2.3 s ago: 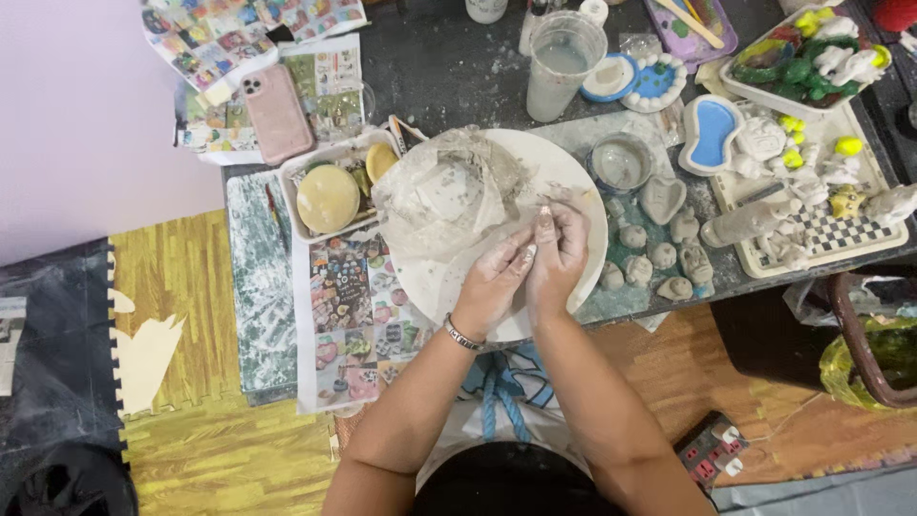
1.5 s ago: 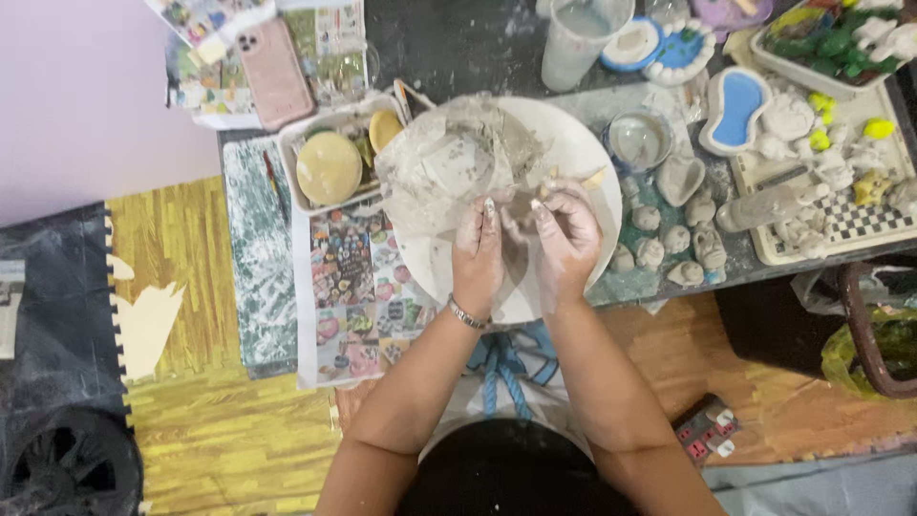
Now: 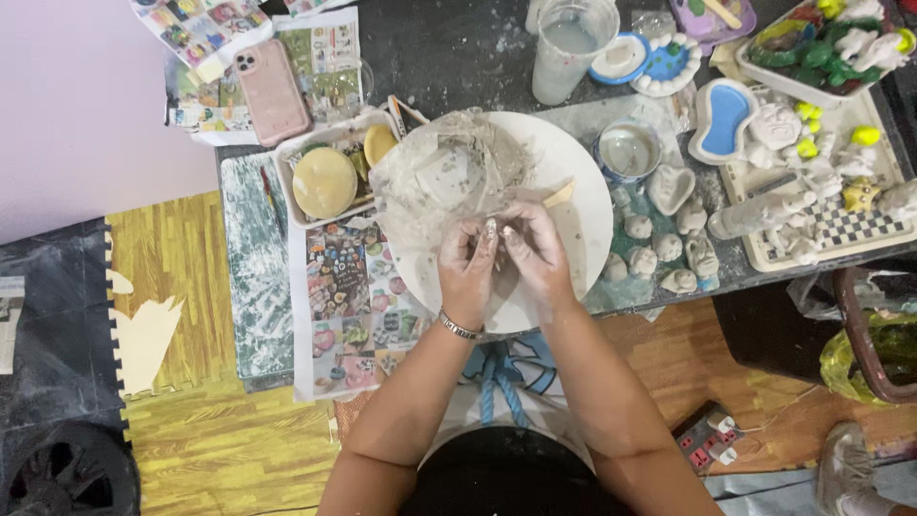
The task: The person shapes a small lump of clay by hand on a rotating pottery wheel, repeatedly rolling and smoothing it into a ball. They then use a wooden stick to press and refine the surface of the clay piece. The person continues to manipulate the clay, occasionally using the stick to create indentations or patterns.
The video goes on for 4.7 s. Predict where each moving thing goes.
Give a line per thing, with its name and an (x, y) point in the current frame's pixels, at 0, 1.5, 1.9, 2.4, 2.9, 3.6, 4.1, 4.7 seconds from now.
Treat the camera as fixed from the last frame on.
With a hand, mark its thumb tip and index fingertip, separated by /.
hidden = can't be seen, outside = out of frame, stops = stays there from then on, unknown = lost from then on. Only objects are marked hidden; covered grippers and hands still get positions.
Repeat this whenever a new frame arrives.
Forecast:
small lump of grey clay: (500, 229) (496, 244) (496, 244) (501, 240) (501, 241) (487, 249) (492, 246) (478, 233)
left hand: (493, 228)/(491, 236) (510, 266)/(529, 234) (512, 259)/(525, 232) (514, 257)/(525, 231) (504, 254)/(516, 233) (516, 250)/(497, 240) (501, 242)/(499, 243) (454, 245)/(462, 202)
right hand: (509, 232)/(508, 212) (558, 225)/(560, 316) (554, 228)/(552, 313) (550, 230)/(547, 316) (543, 238)/(546, 311) (632, 223)/(575, 281) (612, 228)/(551, 248) (478, 250)/(493, 213)

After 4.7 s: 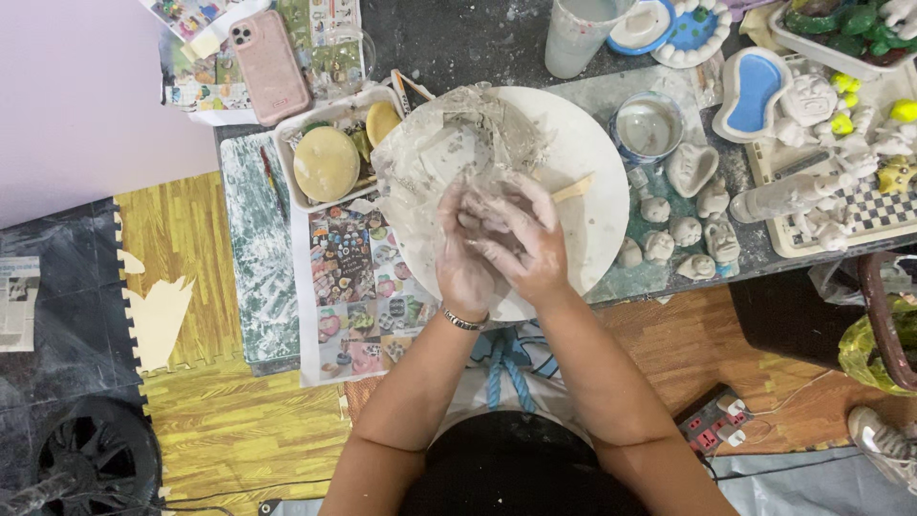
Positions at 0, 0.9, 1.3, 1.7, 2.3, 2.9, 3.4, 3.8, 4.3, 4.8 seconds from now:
small lump of grey clay: (480, 219) (488, 220) (547, 205) (541, 214) (528, 219) (513, 217) (514, 235) (507, 232) (483, 246) (521, 216)
left hand: (455, 233)/(463, 186) (459, 241)/(470, 165) (489, 247)/(530, 215) (491, 238)/(531, 212) (503, 232)/(502, 230) (483, 217)/(498, 216) (497, 233)/(523, 228) (494, 230)/(509, 242) (506, 241)/(493, 238) (500, 228)/(507, 209)
right hand: (480, 236)/(495, 198) (488, 233)/(500, 212) (548, 214)/(561, 197) (537, 217)/(542, 196) (550, 211)/(546, 192) (555, 208)/(539, 194) (536, 217)/(527, 192) (522, 241)/(507, 216) (569, 226)/(556, 175) (565, 220)/(550, 188)

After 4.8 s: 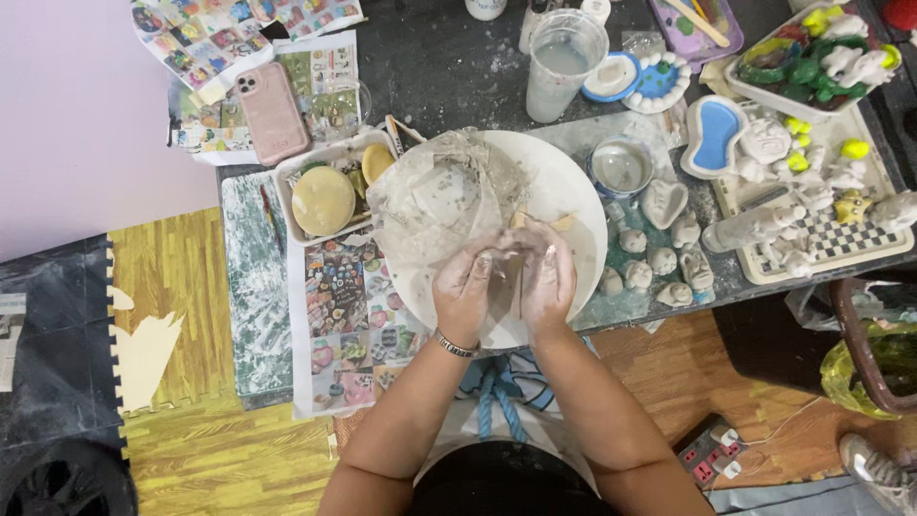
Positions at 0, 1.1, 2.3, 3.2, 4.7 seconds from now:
small lump of grey clay: (507, 249) (496, 268) (494, 276) (498, 276) (494, 252)
left hand: (489, 260)/(494, 243) (475, 260)/(489, 279) (485, 268)/(496, 272) (492, 274)/(500, 278) (486, 269)/(499, 267)
right hand: (548, 252)/(533, 224) (523, 269)/(509, 236) (492, 283)/(498, 263) (494, 283)/(505, 257) (497, 268)/(504, 250)

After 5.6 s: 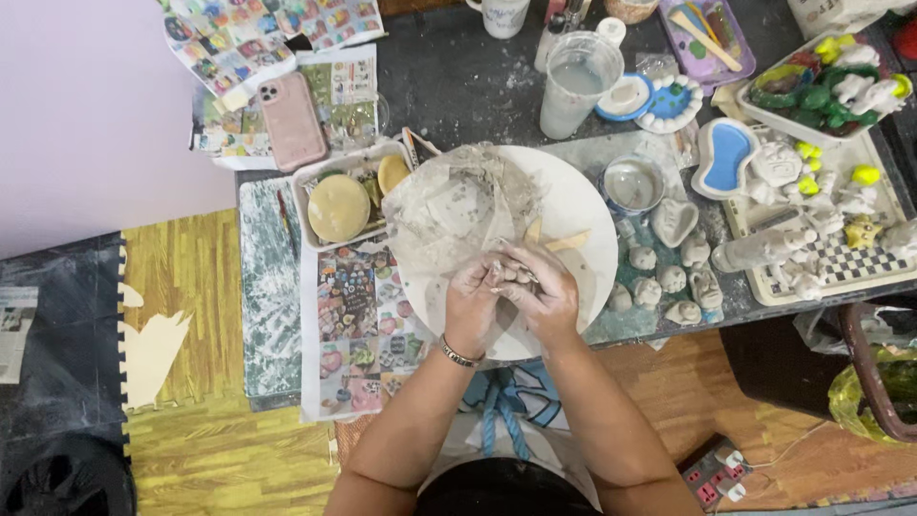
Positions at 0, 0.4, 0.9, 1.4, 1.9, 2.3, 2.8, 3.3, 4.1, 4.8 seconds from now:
small lump of grey clay: (509, 272) (506, 284) (518, 275) (515, 278) (507, 276) (512, 274) (519, 269) (535, 279) (508, 268) (505, 281)
left hand: (498, 270)/(511, 268) (498, 270)/(492, 242) (508, 272)/(507, 251) (510, 272)/(510, 255) (511, 274)/(512, 246) (509, 272)/(511, 250) (513, 279)/(511, 252) (537, 287)/(545, 272) (498, 269)/(507, 261) (497, 273)/(509, 280)
right hand: (495, 287)/(510, 248) (494, 293)/(502, 264) (509, 285)/(522, 268) (505, 287)/(521, 269) (503, 287)/(509, 258) (514, 280)/(506, 264) (528, 280)/(519, 274) (554, 268)/(530, 271) (517, 271)/(512, 254) (509, 280)/(506, 260)

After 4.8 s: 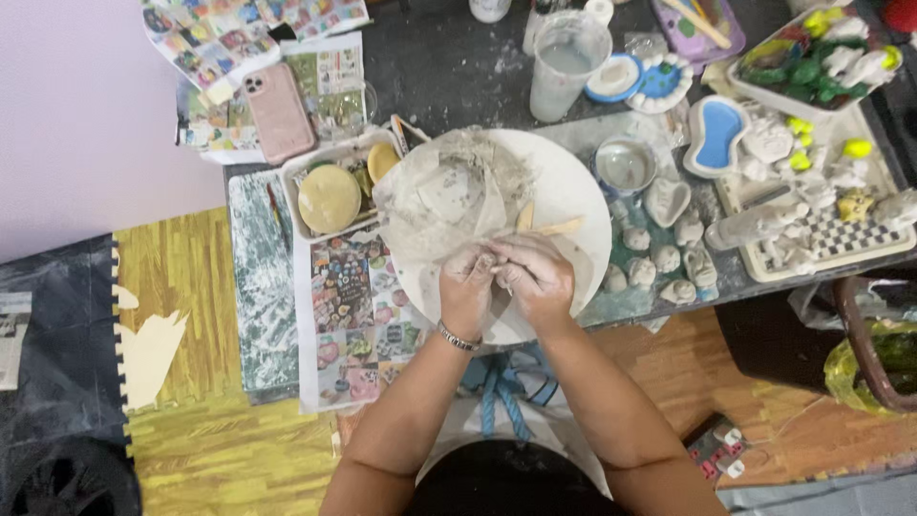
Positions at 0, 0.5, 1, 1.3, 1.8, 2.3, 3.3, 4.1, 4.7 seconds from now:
left hand: (489, 257)/(501, 263) (488, 252)/(501, 264) (495, 251)/(521, 257) (495, 250)/(515, 244) (492, 253)/(502, 255) (484, 247)/(508, 246) (493, 246)/(499, 245) (511, 262)/(501, 250) (498, 249)/(510, 266)
right hand: (501, 263)/(497, 242) (500, 263)/(499, 239) (526, 252)/(533, 239) (520, 252)/(521, 239) (504, 268)/(497, 237) (507, 259)/(519, 248) (530, 244)/(533, 222) (551, 239)/(551, 222) (553, 236)/(556, 220)

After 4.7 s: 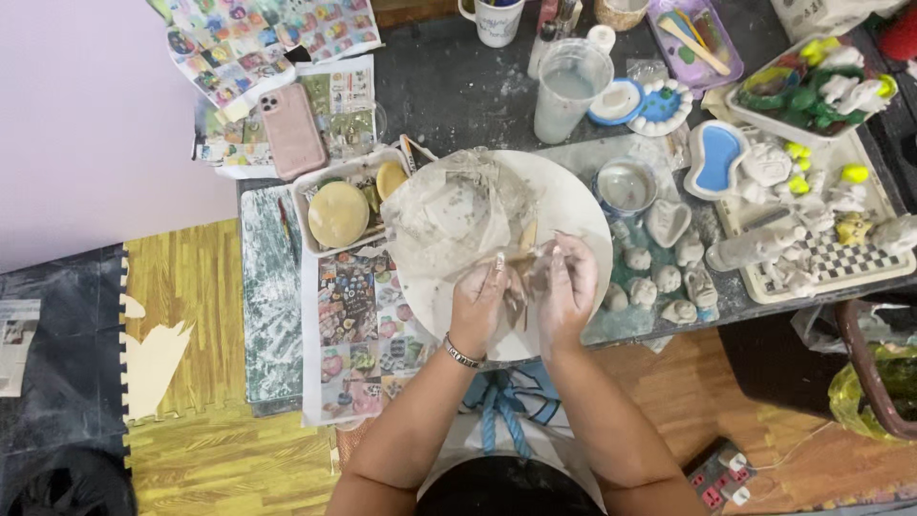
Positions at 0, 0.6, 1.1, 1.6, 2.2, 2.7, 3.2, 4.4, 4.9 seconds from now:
small lump of grey clay: (513, 268) (520, 270) (518, 272) (501, 297) (514, 283) (509, 284) (514, 266) (512, 257) (510, 273)
left hand: (504, 266)/(515, 282) (504, 271)/(506, 265) (506, 272)/(513, 264) (492, 289)/(504, 287) (503, 281)/(517, 274) (502, 285)/(516, 271) (505, 270)/(512, 276) (512, 266)/(520, 256) (507, 270)/(517, 261)
right hand: (558, 254)/(561, 238) (542, 267)/(544, 250) (529, 272)/(520, 255) (497, 303)/(498, 278) (514, 287)/(517, 276) (519, 300)/(511, 276) (516, 273)/(516, 261) (522, 263)/(511, 247) (524, 288)/(518, 271)

